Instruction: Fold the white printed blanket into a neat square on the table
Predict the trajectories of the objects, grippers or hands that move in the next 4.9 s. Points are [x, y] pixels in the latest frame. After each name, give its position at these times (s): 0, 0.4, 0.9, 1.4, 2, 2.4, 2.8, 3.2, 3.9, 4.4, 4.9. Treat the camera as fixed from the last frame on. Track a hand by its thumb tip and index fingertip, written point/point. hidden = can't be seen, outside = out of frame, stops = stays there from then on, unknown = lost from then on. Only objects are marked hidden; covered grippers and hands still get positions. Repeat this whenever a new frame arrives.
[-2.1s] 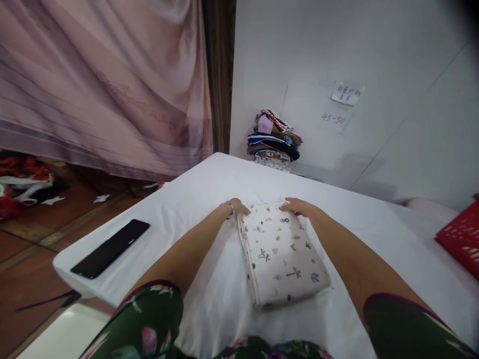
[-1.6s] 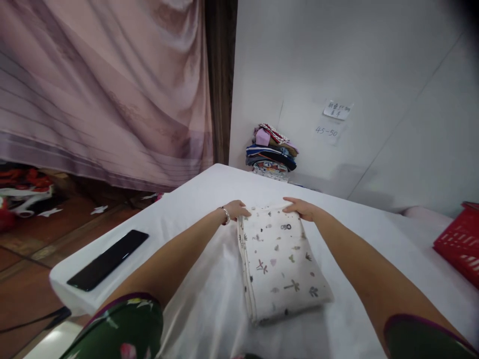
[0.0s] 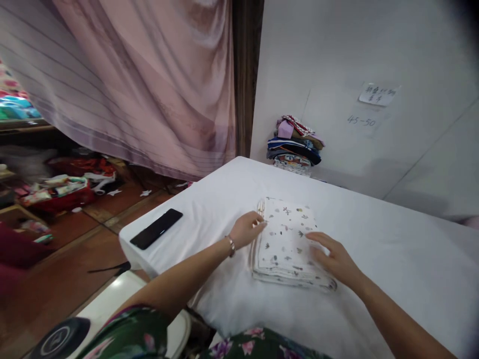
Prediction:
left hand: [265, 226]/[264, 226] [259, 205]/[256, 204] [262, 202]/[262, 203] [266, 203]/[263, 198] [267, 196]/[262, 195] [263, 199]/[261, 202] [272, 216]/[264, 218] [270, 215]/[262, 221] [265, 220]/[261, 220] [262, 220]/[259, 220] [272, 216]/[269, 206]
right hand: [313, 250]/[304, 239] [276, 202]/[270, 199] [270, 199]/[267, 198] [270, 199]/[266, 198] [268, 198]/[265, 196] [267, 199]/[264, 195] [266, 199]/[264, 197] [264, 201]/[262, 198] [267, 199]/[265, 192] [264, 208]/[263, 200] [273, 219]/[272, 207]

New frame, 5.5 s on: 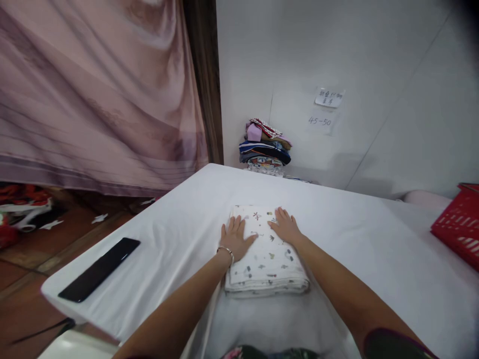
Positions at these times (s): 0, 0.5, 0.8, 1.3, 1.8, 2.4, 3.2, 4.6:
left hand: [255, 235]/[244, 221] [256, 228]/[248, 216] [256, 228]/[248, 216] [259, 251]/[254, 233] [234, 270]/[229, 263] [231, 251]/[225, 248] [239, 239]/[230, 228] [243, 244]/[235, 230]
right hand: [270, 221]/[276, 209] [257, 215]/[263, 207] [259, 228]/[264, 214] [259, 286]/[262, 256] [291, 291]/[287, 264] [303, 266]/[304, 250] [286, 237]/[281, 243] [287, 230]/[284, 228]

